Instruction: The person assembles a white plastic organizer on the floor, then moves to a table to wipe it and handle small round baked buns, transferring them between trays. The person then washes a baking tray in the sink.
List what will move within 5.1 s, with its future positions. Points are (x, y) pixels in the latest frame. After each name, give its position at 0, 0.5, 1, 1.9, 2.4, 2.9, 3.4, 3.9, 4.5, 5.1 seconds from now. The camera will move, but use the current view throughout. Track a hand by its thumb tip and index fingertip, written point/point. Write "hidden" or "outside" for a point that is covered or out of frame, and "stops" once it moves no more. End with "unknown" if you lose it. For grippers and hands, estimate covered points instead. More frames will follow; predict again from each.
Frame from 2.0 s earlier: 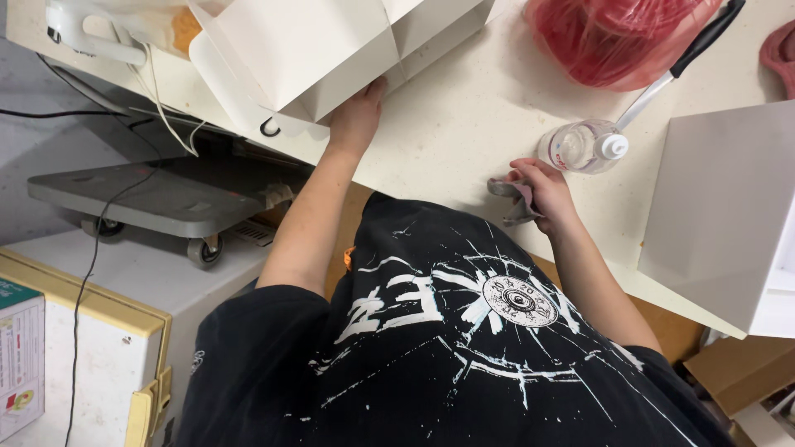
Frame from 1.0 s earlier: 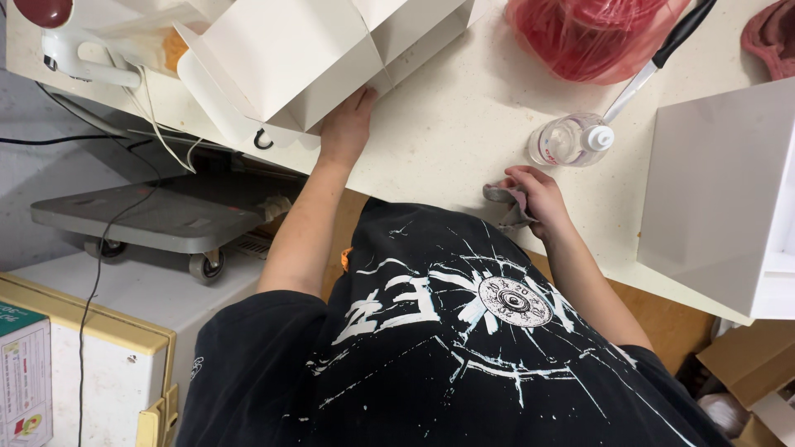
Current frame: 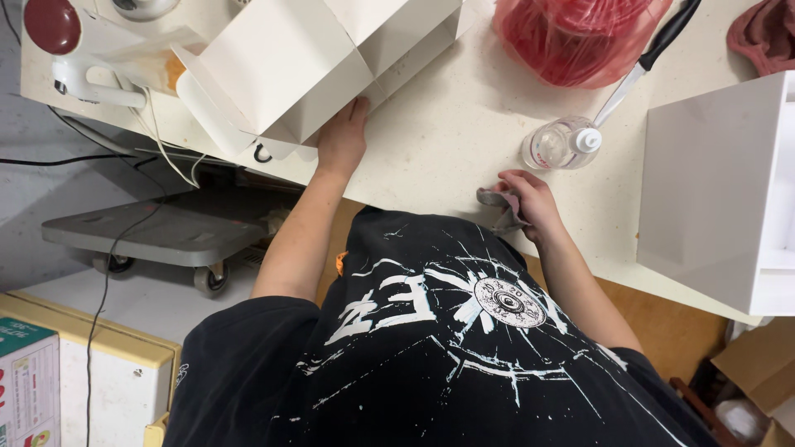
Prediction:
white plastic grid divider: (317, 65) (318, 65) (327, 60) (327, 60) (327, 60) (327, 60) (311, 50) (316, 57) (315, 44) (345, 28)
small purple-grey cloth: (502, 207) (500, 205) (503, 206) (507, 201) (507, 201) (505, 203) (505, 204) (486, 198) (481, 192) (492, 196)
left hand: (362, 119)/(362, 103) (364, 117)/(363, 102) (375, 124)/(360, 93) (377, 146)/(362, 106) (377, 143)/(364, 110) (411, 143)/(412, 142) (425, 63)/(395, 13) (402, 62)/(394, 53) (393, 84)/(390, 84) (428, 96)/(439, 86)
right hand: (510, 176)/(501, 176) (504, 172)/(496, 174) (509, 173)/(502, 175) (511, 171)/(504, 173) (512, 170)/(504, 171) (507, 172)/(499, 174) (505, 173)/(497, 178) (488, 170)/(479, 174) (480, 164)/(471, 166) (500, 168)/(490, 170)

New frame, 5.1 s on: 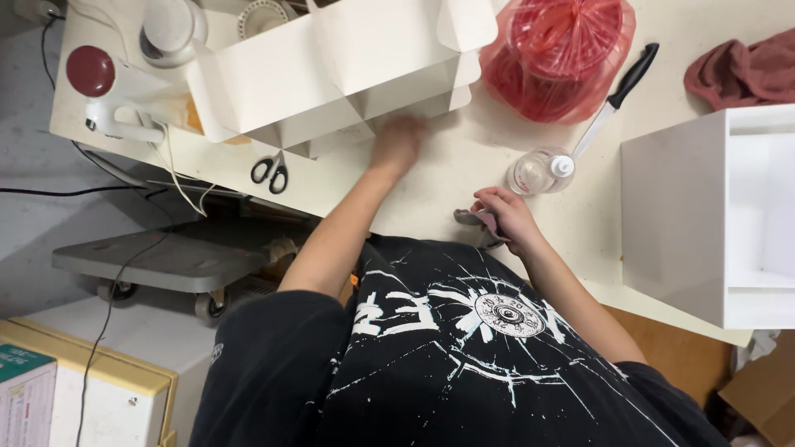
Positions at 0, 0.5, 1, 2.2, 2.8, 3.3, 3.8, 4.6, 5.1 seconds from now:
white plastic grid divider: (342, 75) (343, 67) (367, 79) (344, 113) (333, 108) (331, 112) (323, 172) outside outside
small purple-grey cloth: (481, 225) (493, 241) (483, 241) (474, 254) (486, 217) (467, 211) stops
left hand: (420, 133)/(430, 124) (387, 123)/(366, 70) (392, 118)/(383, 79) (330, 127)/(366, 100) (316, 172)/(336, 158) (350, 134)/(380, 131) (332, 208)/(346, 195) outside outside
right hand: (489, 198)/(480, 201) (500, 208)/(494, 209) (492, 199)/(486, 201) (481, 208)/(474, 194) (516, 225)/(520, 196) (480, 289)/(499, 277) (408, 386)/(463, 344) outside outside

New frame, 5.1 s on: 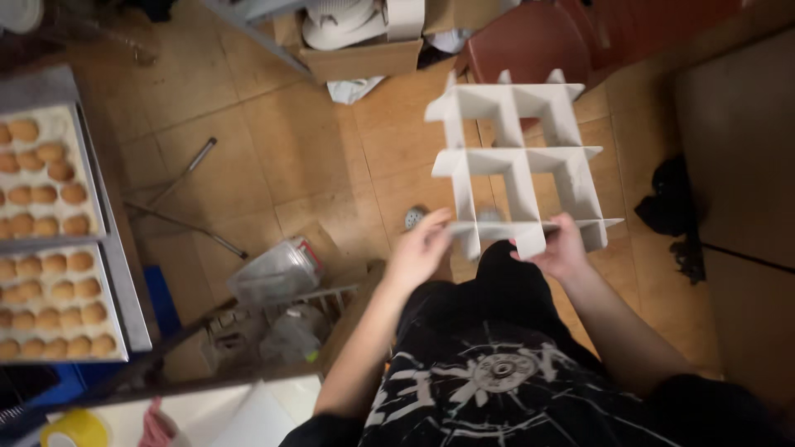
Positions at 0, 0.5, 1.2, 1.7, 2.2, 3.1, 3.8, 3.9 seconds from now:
white plastic grid divider: (515, 168) (527, 15) outside outside stops
left hand: (447, 236)/(445, 213) (360, 240)/(356, 240) (366, 172)/(360, 166) (374, 196)/(370, 193) (416, 227)/(414, 226) outside outside outside
right hand: (549, 213)/(521, 217) (529, 89)/(507, 95) outside outside (467, 158)/(471, 153) (395, 446)/(404, 442) outside outside

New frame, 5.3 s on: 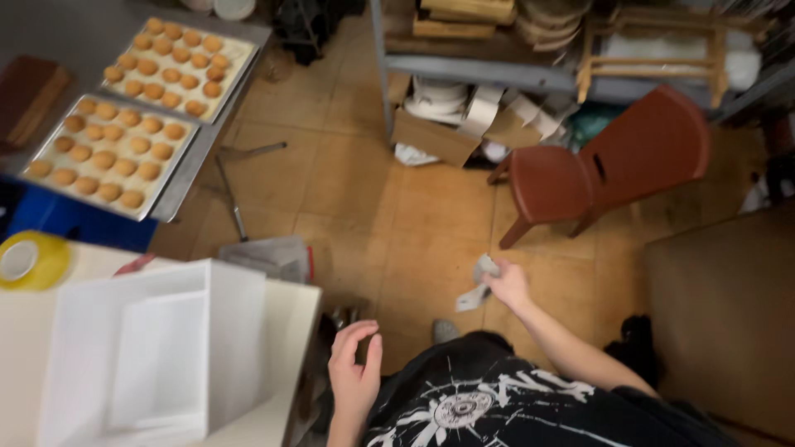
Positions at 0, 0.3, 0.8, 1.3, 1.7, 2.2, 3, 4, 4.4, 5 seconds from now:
small purple-grey cloth: (478, 282) (515, 135) hidden hidden hidden hidden hidden hidden hidden hidden
metal baking tray of buns: (112, 154) (112, 154) (112, 154) (112, 154) (112, 154) (112, 154) (130, 163) outside outside (39, 418)
left hand: (375, 339)/(373, 331) (378, 279)/(376, 272) (342, 158)/(340, 157) (322, 135)/(318, 136) (304, 166)/(309, 174) (185, 223)/(182, 230) (153, 232)/(178, 232) (91, 408)/(104, 398) (94, 445)/(117, 428) (166, 207)/(166, 213)
right hand: (480, 266)/(485, 256) (556, 119)/(558, 117) outside outside (329, 111)/(341, 121) (261, 143)/(267, 152) (245, 112)/(251, 120) (202, 123)/(208, 128) (237, 106)/(244, 112) (261, 65)/(266, 65)

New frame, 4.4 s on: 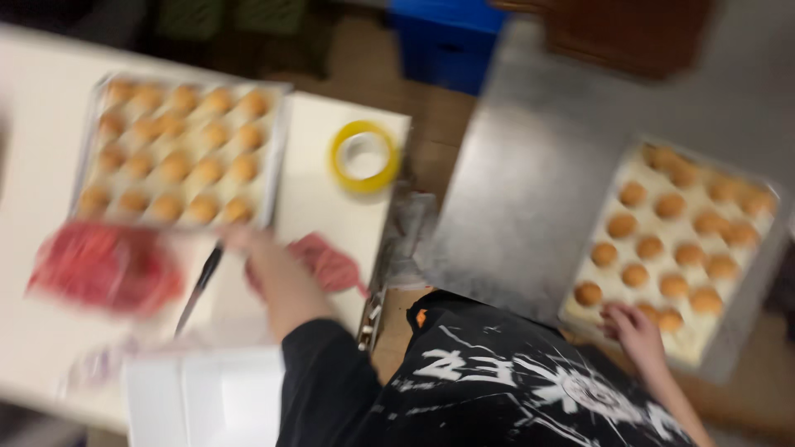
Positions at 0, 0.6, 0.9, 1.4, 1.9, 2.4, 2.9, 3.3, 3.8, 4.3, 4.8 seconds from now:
metal baking tray of buns: (180, 151) (223, 178) stops
round golden bun: (588, 294) (588, 294) hidden hidden hidden (570, 285) (296, 214) (215, 206) hidden hidden hidden
round golden bun: (617, 313) (617, 313) (617, 313) (622, 317) (612, 315) (581, 261) (267, 204) (205, 188) hidden hidden hidden
round golden bun: (670, 320) (670, 320) (668, 324) (690, 332) (685, 324) (678, 302) (411, 193) (262, 167) hidden hidden hidden
round golden bun: (706, 302) (706, 302) (706, 302) (706, 302) (693, 299) (683, 279) (400, 170) (235, 140) hidden hidden hidden
round golden bun: (673, 287) (673, 287) (673, 287) (673, 287) (673, 287) (673, 287) (673, 287) (673, 287) (673, 287) (673, 287) (648, 287)
left hand: (209, 219)/(231, 217) (461, 230)/(457, 220) (561, 320)/(570, 295) (561, 317)/(578, 296) (582, 315)/(593, 303) (567, 263)/(551, 242) (270, 187)/(256, 195) (210, 177)/(197, 197) (463, 236)/(450, 222) (601, 291)/(609, 249) (584, 296)/(600, 261)
right hand: (613, 303)/(605, 301) (686, 330)/(687, 328) (632, 341)/(646, 318) (634, 329)/(655, 301) (648, 335)/(662, 287) (646, 286)/(658, 251) (409, 192)/(397, 150) (247, 161)/(229, 110) (527, 188)/(522, 168) (672, 320)/(698, 298) (594, 330)/(621, 292)

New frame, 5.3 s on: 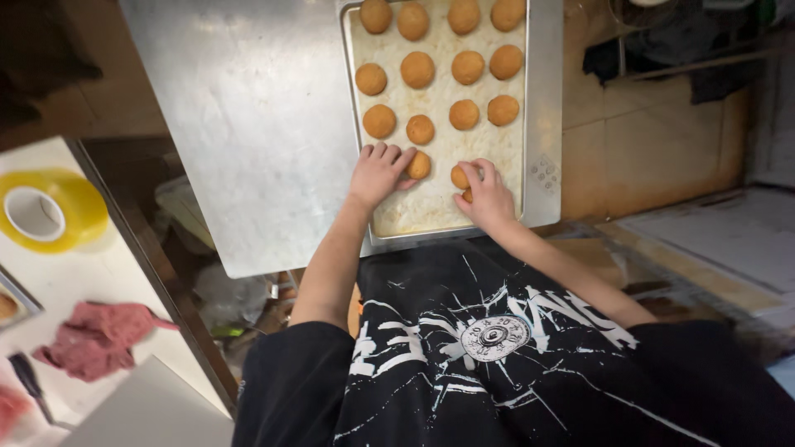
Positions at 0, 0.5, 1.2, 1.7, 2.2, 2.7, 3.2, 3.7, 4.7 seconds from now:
round golden bun: (468, 196) (392, 178) outside hidden hidden hidden hidden hidden hidden
round golden bun: (294, 192) (195, 244) outside hidden hidden hidden hidden hidden hidden
round golden bun: (419, 165) (181, 220) outside hidden hidden hidden hidden hidden hidden
round golden bun: (462, 176) (395, 137) outside hidden hidden hidden hidden hidden hidden
round golden bun: (379, 120) (379, 120) (379, 120) (379, 120) (390, 123) (396, 122) hidden hidden (28, 240)
round golden bun: (420, 129) (420, 129) (420, 129) (420, 129) (420, 129) (420, 131) (419, 108) (392, 116) outside
round golden bun: (463, 114) (463, 114) (463, 114) (463, 114) (463, 114) (464, 116) (469, 120) (453, 102) (170, 141)
round golden bun: (503, 110) (503, 110) (503, 110) (503, 110) (506, 112) (491, 109) (483, 109) (474, 108) (215, 131)
round golden bun: (370, 78) (370, 78) (370, 78) (370, 78) (370, 78) (370, 78) (370, 78) (373, 81) outside
round golden bun: (467, 67) (467, 67) (467, 67) (467, 67) (467, 67) (467, 67) (467, 67) (469, 66) (163, 121)
left hand: (414, 180)/(413, 149) (243, 204)/(204, 197) outside outside (402, 139)/(385, 105) (409, 170)/(408, 118) (411, 135)/(410, 100) (388, 143)/(386, 109) (59, 198)/(23, 201)
right hand: (464, 200)/(468, 170) (402, 125)/(410, 94) outside (172, 186)/(161, 174) (487, 142)/(510, 95) (470, 144)/(474, 111) (471, 147)/(475, 116) (459, 138)/(461, 107) (230, 141)/(218, 112)

